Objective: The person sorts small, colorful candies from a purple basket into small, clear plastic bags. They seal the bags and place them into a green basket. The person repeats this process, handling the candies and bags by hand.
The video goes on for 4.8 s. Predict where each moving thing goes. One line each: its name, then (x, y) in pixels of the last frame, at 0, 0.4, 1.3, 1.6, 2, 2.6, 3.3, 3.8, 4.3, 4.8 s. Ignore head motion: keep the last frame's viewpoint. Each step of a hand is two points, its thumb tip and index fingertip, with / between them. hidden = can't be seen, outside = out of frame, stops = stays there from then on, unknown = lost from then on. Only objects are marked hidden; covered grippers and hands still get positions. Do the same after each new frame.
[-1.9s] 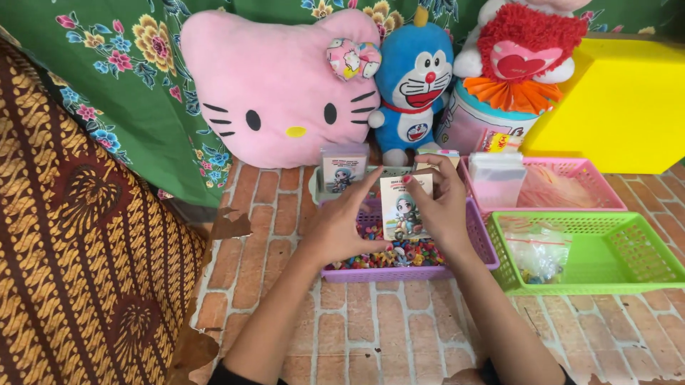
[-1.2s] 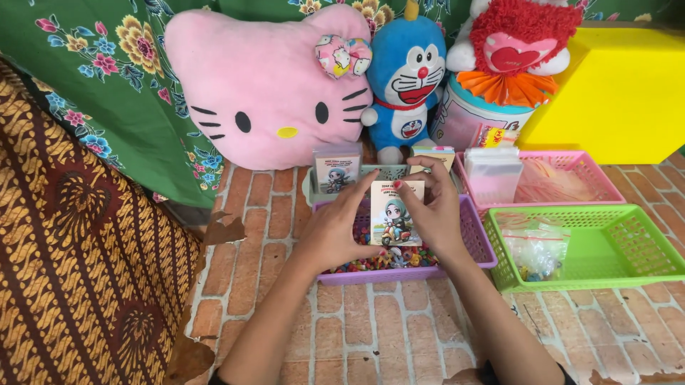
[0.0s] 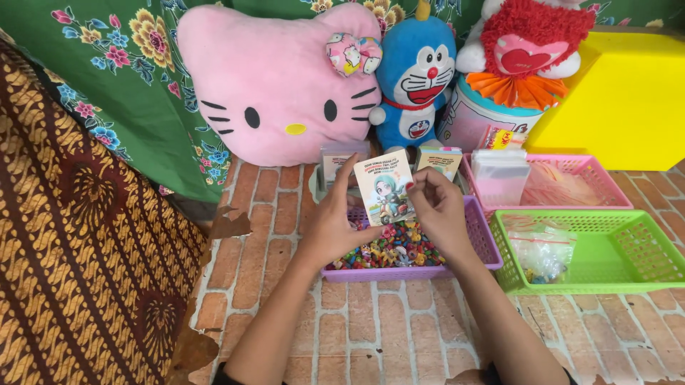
illustrated cartoon card: (386, 188) (383, 185) (373, 196) (373, 196) (375, 198) (376, 187) (383, 181) stops
left hand: (382, 232)/(355, 155) (381, 232)/(360, 148) (391, 233)/(359, 152) (394, 232)/(358, 150) (395, 237)/(360, 151) (385, 223)/(344, 145) (377, 214)/(371, 193) (374, 213)/(371, 194) stops
right hand: (411, 188)/(405, 188) (400, 191)/(402, 195) (402, 192)/(386, 183) (390, 201)/(380, 180) (389, 207)/(375, 179) (399, 198)/(394, 185) (406, 196)/(406, 194) stops

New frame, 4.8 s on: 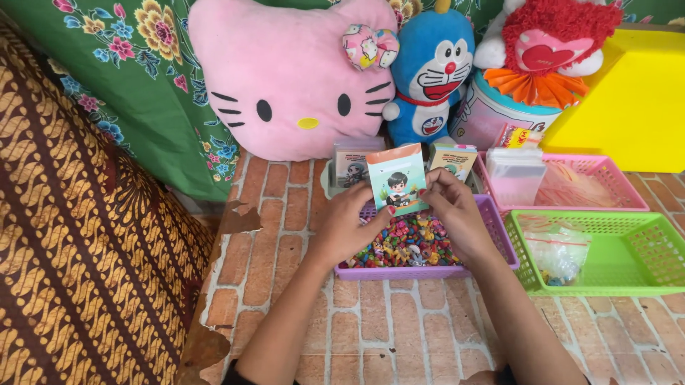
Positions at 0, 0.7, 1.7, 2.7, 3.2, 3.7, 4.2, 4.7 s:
illustrated cartoon card: (397, 181) (395, 179) (396, 179) (390, 172) (392, 182) (395, 196) (388, 204) (385, 204)
left hand: (389, 208)/(386, 197) (372, 189)/(375, 206) (372, 189)/(379, 200) (388, 208)/(388, 171) (376, 195)/(382, 190) (375, 198)/(380, 184) (369, 195)/(371, 167) (368, 196)/(370, 168)
right hand: (423, 194)/(420, 191) (419, 194)/(417, 194) (420, 196)/(421, 196) (410, 196)/(412, 186) (397, 205)/(397, 186) (423, 198)/(424, 195) (413, 210)/(416, 210) (410, 210)/(414, 212)

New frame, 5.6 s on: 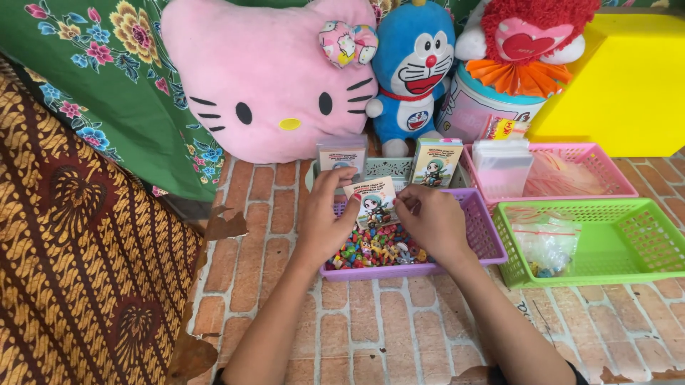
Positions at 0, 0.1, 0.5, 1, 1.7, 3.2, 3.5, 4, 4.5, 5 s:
clear plastic sleeve bag: hidden hidden hidden hidden hidden hidden (528, 165) (560, 173) (583, 162) (481, 174)
left hand: (355, 199)/(355, 170) (355, 199)/(355, 169) (345, 200)/(350, 178) (335, 206)/(327, 222) (341, 192)/(341, 164) (489, 185)/(495, 153) (500, 178)/(508, 158) (495, 171)/(498, 169) (482, 159)/(486, 144) (468, 168)/(484, 145)
right hand: (400, 207)/(402, 206) (400, 207)/(403, 207) (400, 206)/(409, 207) (405, 214)/(397, 230) (465, 194)/(451, 183) (541, 171)/(544, 162) (550, 166)/(550, 158) (562, 163)/(561, 156) (615, 141)/(613, 139) (507, 148)/(508, 138)

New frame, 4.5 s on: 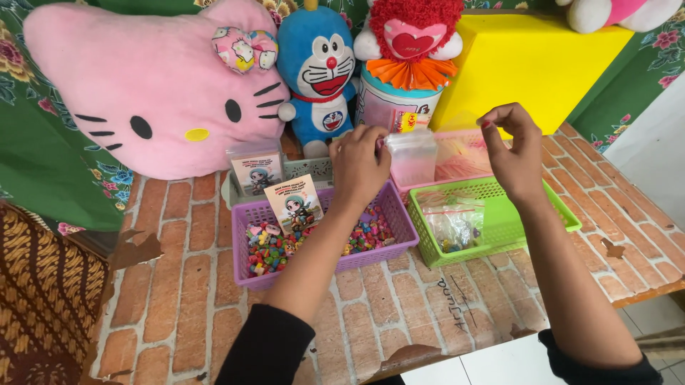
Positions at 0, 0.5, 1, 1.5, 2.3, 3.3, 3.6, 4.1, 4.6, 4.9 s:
illustrated cartoon card: (294, 204) (294, 204) (294, 204) (294, 204) (304, 196) (359, 151) (357, 149) (352, 150) (354, 150) (358, 148)
clear plastic sleeve bag: (464, 144) (375, 165) (306, 181) (289, 179) (271, 186) (291, 196) (292, 200) (295, 198) stops
left hand: (384, 151)/(386, 137) (361, 160)/(373, 138) (267, 175)/(284, 152) (258, 178)/(277, 156) (248, 180)/(267, 157) (289, 207)/(308, 193) (291, 210)/(310, 197) stops
right hand: (485, 123)/(483, 121) (394, 138)/(392, 128) (323, 173)/(315, 168) (319, 203)/(308, 162) (320, 194)/(312, 187) (359, 159)/(370, 163) (359, 154)/(369, 156) (356, 158)/(361, 152) (359, 158)/(364, 152) (362, 157)/(367, 151)

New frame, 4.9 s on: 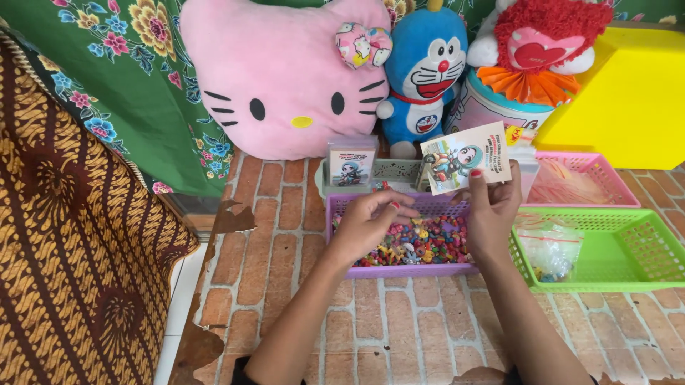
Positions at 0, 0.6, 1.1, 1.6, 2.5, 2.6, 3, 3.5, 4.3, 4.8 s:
illustrated cartoon card: (466, 158) (461, 158) (450, 164) (446, 169) (433, 178) (431, 179) (427, 180) (418, 186) (409, 199) (404, 205)
left hand: (394, 207)/(415, 200) (394, 206)/(414, 199) (390, 203)/(410, 198) (391, 203)/(410, 198) (391, 206)/(405, 208) (391, 207)/(404, 205) (392, 207)/(405, 201) (391, 208)/(401, 196) stops
right hand: (477, 169)/(483, 164) (473, 172)/(476, 162) (464, 171)/(469, 167) (462, 175)/(466, 169) (445, 183)/(446, 177) (444, 183)/(444, 176) (453, 179)/(464, 161) (442, 183)/(451, 164) (435, 186)/(434, 174) (436, 192)/(428, 184)

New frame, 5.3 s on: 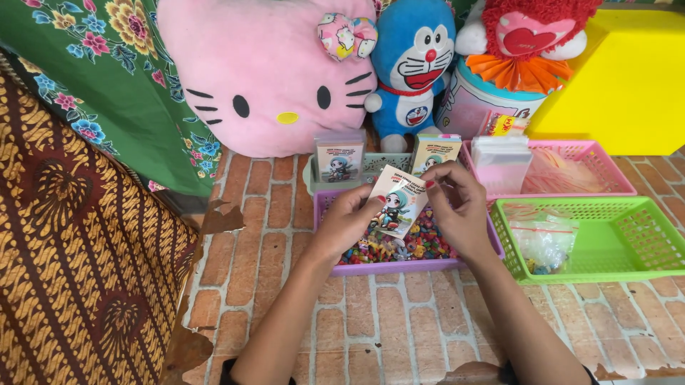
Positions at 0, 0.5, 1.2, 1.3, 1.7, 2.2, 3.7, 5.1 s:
illustrated cartoon card: (396, 201) (396, 204) (390, 208) (390, 208) (385, 210) stops
clear plastic sleeve bag: (396, 202) (396, 204) (391, 207) (391, 207) (386, 208) stops
left hand: (377, 206)/(390, 197) (378, 209)/(392, 196) (377, 209)/(388, 190) (377, 207)/(386, 190) (376, 203)/(386, 188) (374, 203)/(385, 188) (370, 190)/(369, 179) (370, 191)/(370, 182)
right hand: (430, 186)/(420, 181) (424, 185)/(418, 180) (422, 190)/(414, 187) (420, 191)/(415, 186) (413, 194)/(410, 188) (415, 191)/(408, 188) (420, 196)/(408, 187) (419, 195)/(410, 180)

